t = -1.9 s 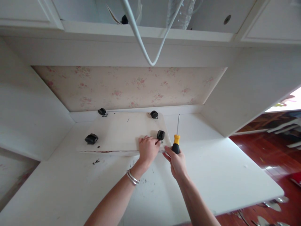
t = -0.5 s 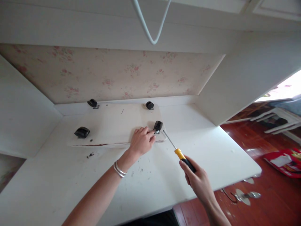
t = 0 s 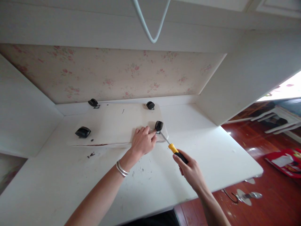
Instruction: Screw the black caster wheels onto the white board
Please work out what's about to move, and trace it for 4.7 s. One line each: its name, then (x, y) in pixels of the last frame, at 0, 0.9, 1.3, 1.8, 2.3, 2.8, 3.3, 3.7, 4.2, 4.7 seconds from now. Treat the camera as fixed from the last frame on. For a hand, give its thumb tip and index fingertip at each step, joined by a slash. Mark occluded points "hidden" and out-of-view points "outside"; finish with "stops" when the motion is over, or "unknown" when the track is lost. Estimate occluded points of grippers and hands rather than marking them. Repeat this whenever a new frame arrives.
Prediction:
yellow and black screwdriver: (173, 148) (171, 144) (170, 142) (171, 143) (179, 147) (182, 154) (179, 153) (185, 154) (179, 154) (175, 145)
left hand: (156, 135)/(157, 132) (156, 136)/(157, 133) (156, 136)/(157, 132) (152, 142)/(153, 139) (157, 142)/(157, 137) (157, 142)/(157, 136) (158, 141)/(157, 135) (156, 149)/(156, 142) (153, 144)/(152, 138) (154, 136)/(154, 133)
right hand: (174, 155)/(174, 151) (173, 150)/(172, 146) (172, 148)/(172, 144) (173, 148)/(173, 146) (180, 153)/(181, 150) (185, 161)/(184, 157) (182, 159)/(182, 156) (187, 161)/(188, 158) (181, 161)/(181, 157) (177, 152)/(177, 148)

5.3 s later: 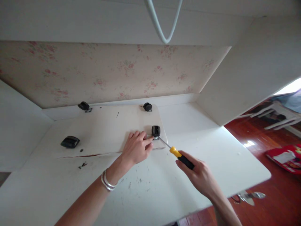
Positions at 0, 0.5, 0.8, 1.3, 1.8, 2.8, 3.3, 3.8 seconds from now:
yellow and black screwdriver: (175, 152) (174, 148) (174, 148) (174, 148) (174, 148) (173, 148) (174, 149) (182, 155)
left hand: (152, 143)/(154, 139) (153, 142)/(154, 139) (153, 143)/(154, 139) (154, 139)/(153, 140) (155, 139)/(153, 142) (155, 139)/(153, 141) (154, 140)/(153, 141) (119, 168)/(121, 162)
right hand: (178, 160)/(177, 153) (178, 156)/(176, 149) (178, 156)/(176, 149) (178, 156)/(176, 149) (178, 155)/(176, 149) (177, 157)/(175, 151) (178, 156)/(176, 150) (184, 163)/(183, 157)

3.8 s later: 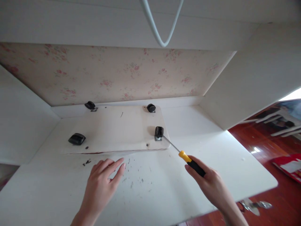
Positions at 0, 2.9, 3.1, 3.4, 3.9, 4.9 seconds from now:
yellow and black screwdriver: (185, 157) hidden (139, 197) (140, 197) (154, 191) (185, 135)
small dark screw: hidden (110, 163) (111, 163) (112, 163) (128, 153) (158, 140)
left hand: (123, 166)/(125, 160) (111, 165)/(111, 165) (112, 165)/(112, 165) (113, 165)/(112, 166) (127, 158)/(129, 161) (159, 152)/(159, 145)

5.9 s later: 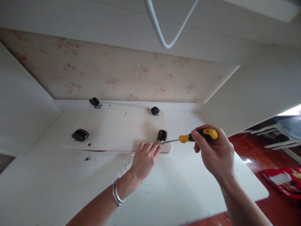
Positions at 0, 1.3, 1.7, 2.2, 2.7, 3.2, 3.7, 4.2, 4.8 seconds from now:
yellow and black screwdriver: (185, 139) (174, 130) (174, 131) (173, 132) (173, 135) (172, 135) (170, 137) stops
right hand: (193, 131)/(198, 130) (181, 124)/(175, 112) (179, 123)/(177, 110) (180, 126)/(171, 114) (174, 130)/(172, 117) (173, 129)/(170, 116) (172, 133)/(165, 119) (167, 133)/(169, 123) (170, 131)/(169, 121)

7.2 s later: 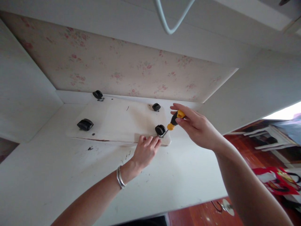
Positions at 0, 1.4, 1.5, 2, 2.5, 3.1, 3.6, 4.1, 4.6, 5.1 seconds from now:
yellow and black screwdriver: (171, 126) (174, 125) (174, 125) (176, 129) (174, 134) (172, 135) (171, 151) (165, 175) (164, 168) (161, 168)
left hand: (156, 145)/(161, 141) (155, 145)/(161, 142) (155, 145)/(161, 142) (155, 146)/(161, 142) (154, 147)/(160, 144) (151, 153)/(159, 148) (82, 168)/(86, 162) (84, 154)/(86, 153) (86, 152)/(88, 152) (85, 152)/(88, 151)
right hand: (177, 119)/(173, 105) (180, 119)/(174, 108) (179, 118)/(176, 109) (176, 112)/(187, 120) (173, 126)/(171, 116) (169, 121)/(173, 121) (190, 163)/(182, 153) (179, 187)/(172, 176) (176, 179)/(171, 170) (172, 178)/(166, 169)

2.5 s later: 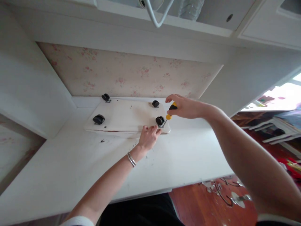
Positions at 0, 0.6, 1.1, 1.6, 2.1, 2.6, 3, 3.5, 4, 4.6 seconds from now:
yellow and black screwdriver: (169, 116) (167, 118) (168, 130) (165, 151) (164, 146) (162, 147) (162, 150) (165, 153) (154, 159) (153, 163)
small dark screw: hidden hidden hidden hidden hidden hidden hidden (100, 141) (116, 137) (134, 137)
left hand: (156, 133)/(161, 131) (154, 138)/(160, 133) (99, 152)/(101, 149) (99, 143)/(100, 143) (100, 142)/(101, 143) (100, 142)/(101, 142) (101, 142)/(102, 142) (99, 142)/(100, 145) (116, 140)/(115, 139) (134, 138)/(133, 140)
right hand: (167, 110)/(166, 103) (163, 106)/(168, 108) (181, 134)/(177, 131) (177, 157)/(172, 152) (174, 152)/(170, 147) (171, 153)/(167, 148) (171, 157)/(167, 150) (174, 161)/(165, 153) (155, 162)/(151, 166) (153, 166)/(148, 163)

